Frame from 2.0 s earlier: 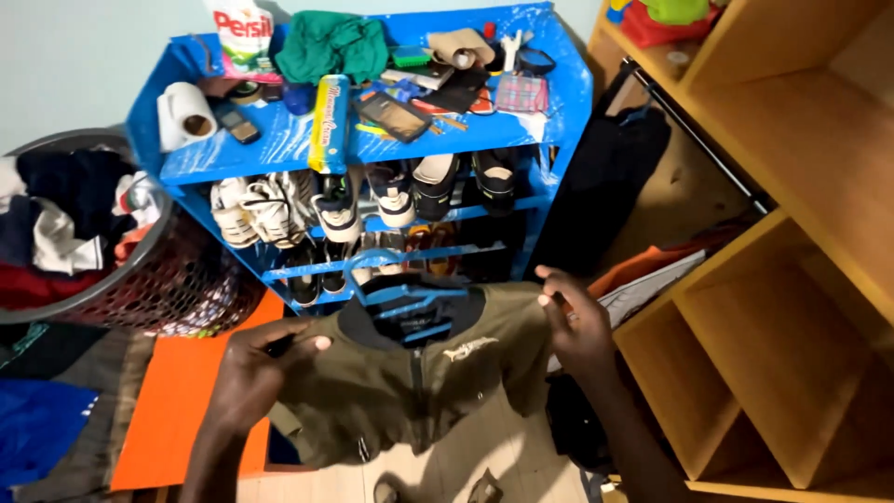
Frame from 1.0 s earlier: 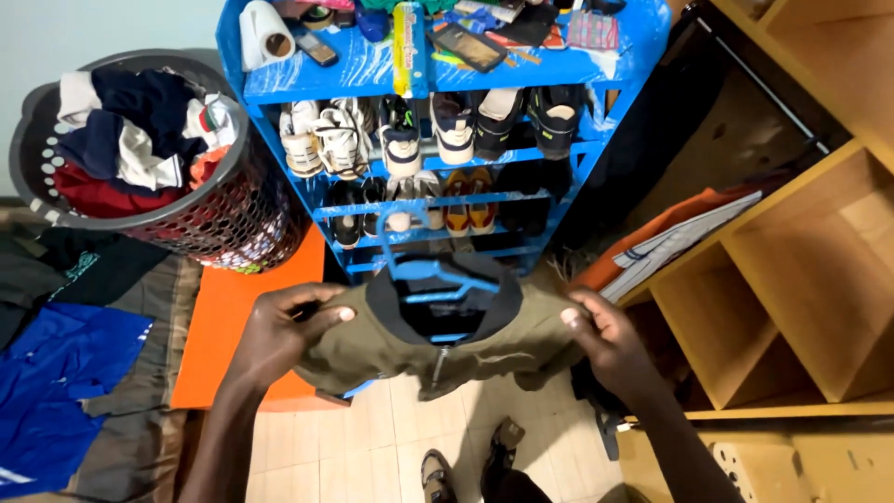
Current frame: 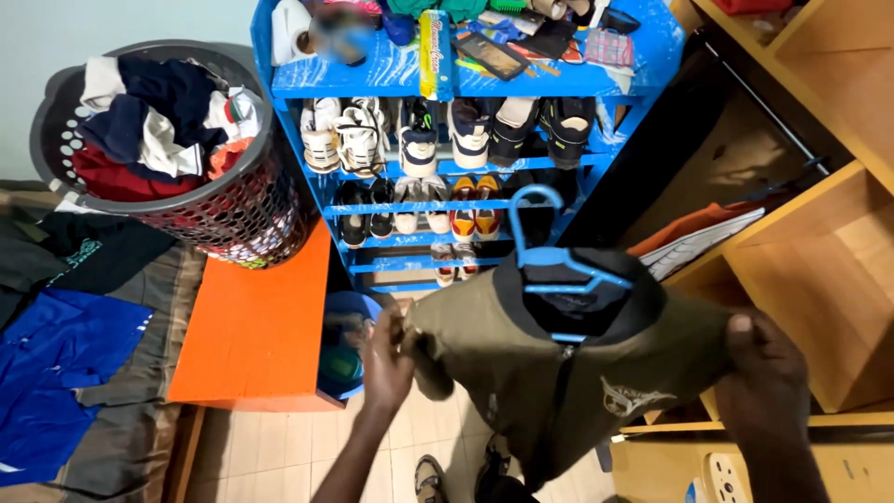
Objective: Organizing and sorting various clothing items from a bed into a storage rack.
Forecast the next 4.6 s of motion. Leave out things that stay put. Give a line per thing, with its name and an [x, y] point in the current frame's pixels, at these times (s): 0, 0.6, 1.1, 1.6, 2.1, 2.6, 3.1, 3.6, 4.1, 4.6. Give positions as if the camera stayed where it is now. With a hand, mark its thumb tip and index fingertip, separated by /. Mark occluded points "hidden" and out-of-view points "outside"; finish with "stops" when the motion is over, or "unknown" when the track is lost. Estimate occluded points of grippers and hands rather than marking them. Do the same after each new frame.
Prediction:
olive bomber jacket with white logo on blue hanger: [562, 370] [548, 358] [508, 356] [481, 325] [511, 286] [576, 215] [655, 185] [696, 156] [709, 136] [733, 139]
left hand: [417, 334]/[409, 304] [394, 299]/[407, 300] [439, 298]/[437, 281] [439, 273]/[439, 249] [472, 237]/[470, 219] [569, 156]/[552, 145] [662, 137]/[650, 143] [741, 97]/[730, 99] [735, 102]/[734, 107] [751, 96]/[744, 100]
right hand: [737, 320]/[711, 317] [730, 312]/[704, 305] [652, 318]/[647, 315] [617, 339]/[620, 323] [648, 268]/[646, 256] [659, 200]/[660, 185] [706, 168]/[700, 161] [748, 141]/[747, 140] [747, 116]/[742, 123] [767, 134]/[770, 140]

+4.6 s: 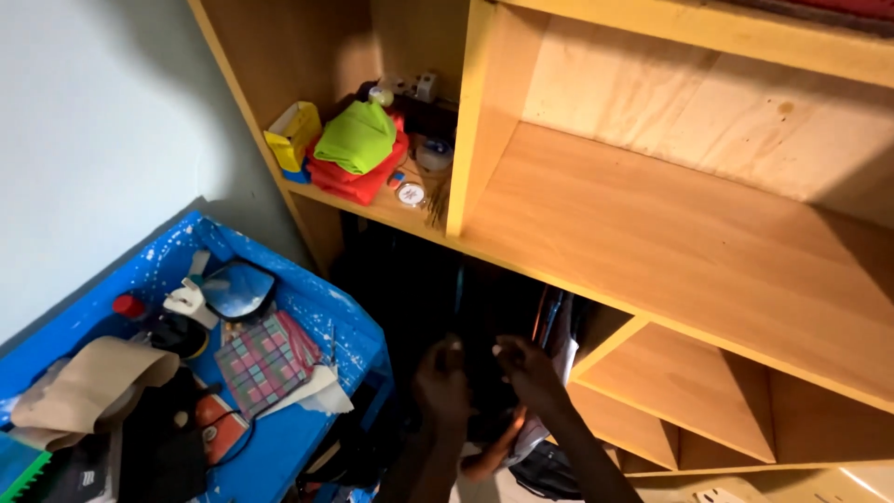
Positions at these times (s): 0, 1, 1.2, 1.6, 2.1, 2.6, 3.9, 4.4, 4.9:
olive bomber jacket with white logo on blue hanger: [482, 384] [491, 383] [495, 383] [489, 366] [489, 379] [474, 363] [422, 316] [443, 377] [443, 377]
left hand: [458, 346]/[453, 344] [468, 320]/[462, 321] [482, 296]/[474, 297] [480, 284]/[473, 290] [470, 319]/[471, 307] [455, 326]/[433, 294] [429, 322]/[397, 307] [428, 463]/[420, 456] outside
right hand: [496, 351]/[497, 340] [492, 327]/[496, 307] [494, 320]/[495, 303] [498, 314]/[497, 306] [505, 310]/[501, 310] [482, 282]/[487, 271] [449, 321]/[430, 330] [542, 390]/[503, 395] outside

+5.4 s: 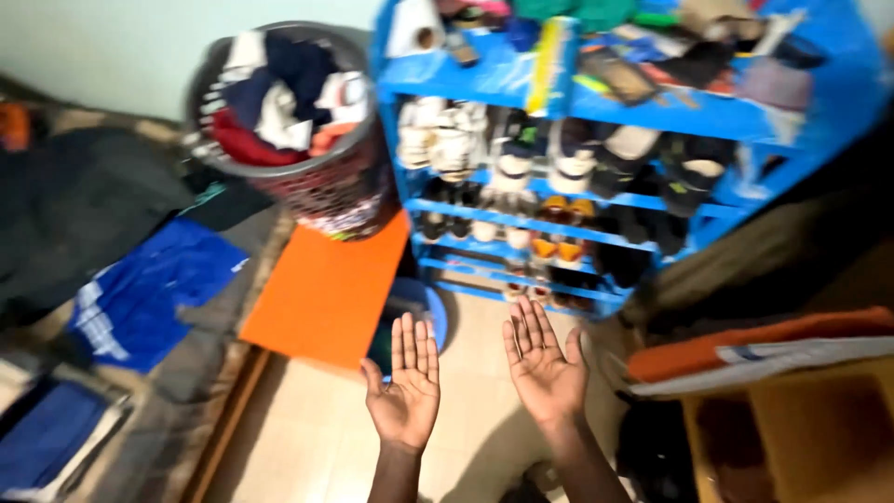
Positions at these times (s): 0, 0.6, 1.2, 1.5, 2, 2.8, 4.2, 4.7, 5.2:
dark jacket with orange-lined hood on blue hanger: [77, 224] [77, 224] [77, 224] [77, 224] [77, 224] [77, 224] [103, 298] outside [127, 310]
left hand: [360, 356]/[400, 320] outside outside outside outside [9, 342]/[28, 352] outside outside [36, 352]/[64, 329]
right hand: [577, 323]/[533, 298] [281, 384]/[234, 393] [129, 334]/[87, 357] [74, 303]/[36, 325] [64, 274]/[37, 290] [115, 314]/[106, 299] unknown

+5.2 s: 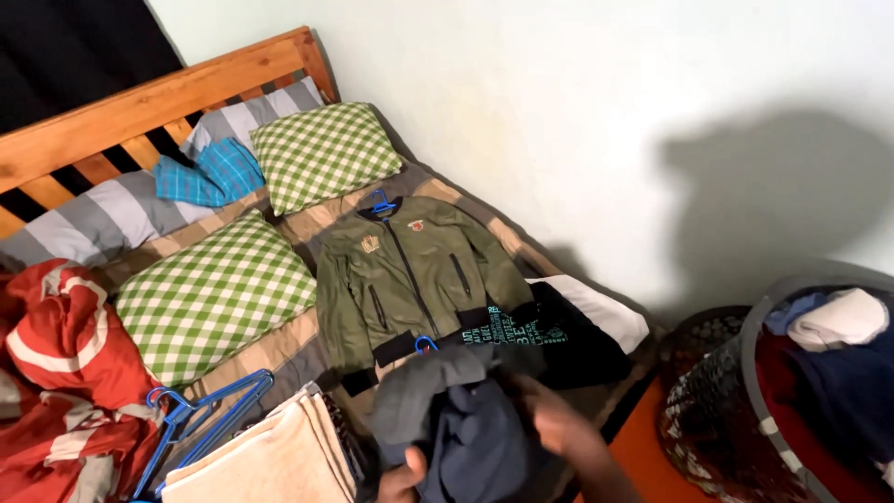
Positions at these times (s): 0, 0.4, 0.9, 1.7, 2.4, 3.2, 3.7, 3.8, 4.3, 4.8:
dark jacket with orange-lined hood on blue hanger: [461, 426] [478, 386] [467, 360] [519, 371] [545, 381] [532, 415] [532, 475] [539, 497] outside outside
left hand: [421, 493]/[446, 467] [407, 392]/[401, 368] [401, 319]/[404, 320] [469, 343]/[458, 325] [511, 434]/[492, 394] [464, 442]/[466, 412] outside outside outside outside
right hand: [500, 394]/[488, 382] [582, 367]/[564, 354] [545, 417]/[538, 388] [548, 411]/[554, 370] [523, 407]/[552, 361] [677, 433]/[679, 400] [710, 479]/[711, 444] outside/[727, 478] outside outside

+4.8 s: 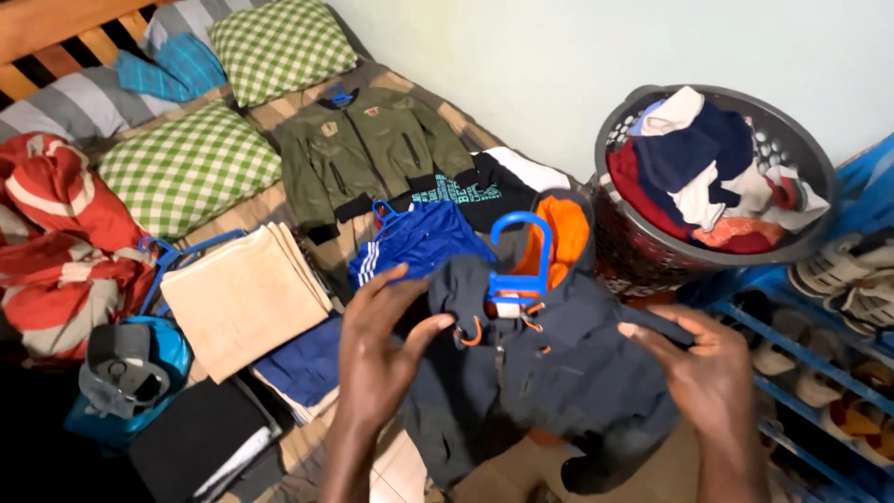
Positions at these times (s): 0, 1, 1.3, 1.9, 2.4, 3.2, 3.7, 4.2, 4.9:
dark jacket with orange-lined hood on blue hanger: [531, 363] [590, 381] [589, 374] [556, 373] [551, 358] [598, 501] outside outside outside
left hand: [449, 325]/[422, 285] [627, 360]/[598, 357] [612, 372]/[578, 370] [578, 331]/[545, 352] [557, 295]/[520, 316] [612, 458]/[567, 417] outside outside outside
right hand: [627, 332]/[636, 318] [630, 335]/[636, 352] [599, 311]/[597, 306] [649, 352]/[645, 341] [673, 375]/[675, 363] outside outside outside outside

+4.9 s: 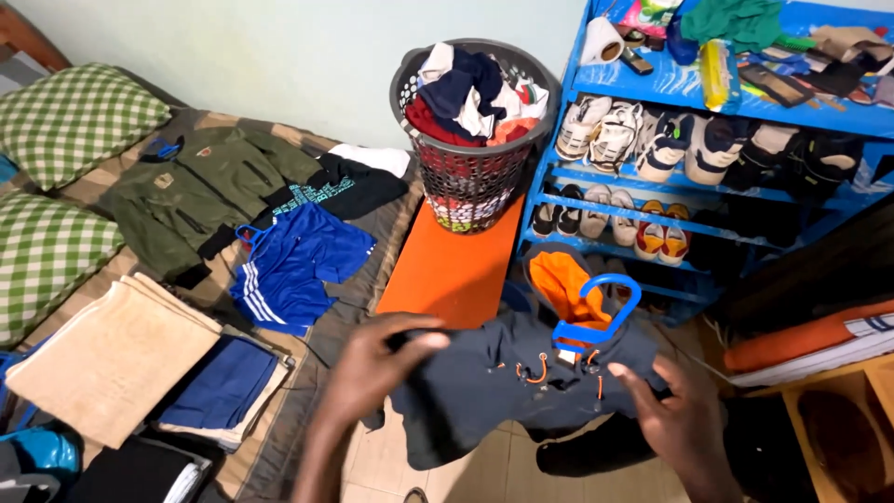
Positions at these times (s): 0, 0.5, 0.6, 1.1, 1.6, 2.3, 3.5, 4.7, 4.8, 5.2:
dark jacket with orange-lined hood on blue hanger: [524, 384] [542, 391] [549, 389] [566, 410] [532, 396] [502, 374] [565, 361] [554, 351] [546, 354] [526, 347]
left hand: [442, 344]/[436, 328] [503, 302]/[482, 324] [495, 312]/[481, 321] [546, 373]/[505, 331] [496, 323]/[469, 351] [458, 305]/[439, 322] [382, 303]/[373, 301] [556, 320]/[520, 283] [543, 316]/[505, 286] [530, 319]/[480, 299]
right hand: [616, 370]/[638, 378] [631, 361]/[631, 373] [644, 353]/[648, 371] [644, 347]/[654, 371] [636, 341]/[636, 354] [577, 383]/[578, 369] [692, 359]/[707, 354] [655, 377]/[671, 347] [692, 395]/[704, 378] [609, 408]/[620, 423]

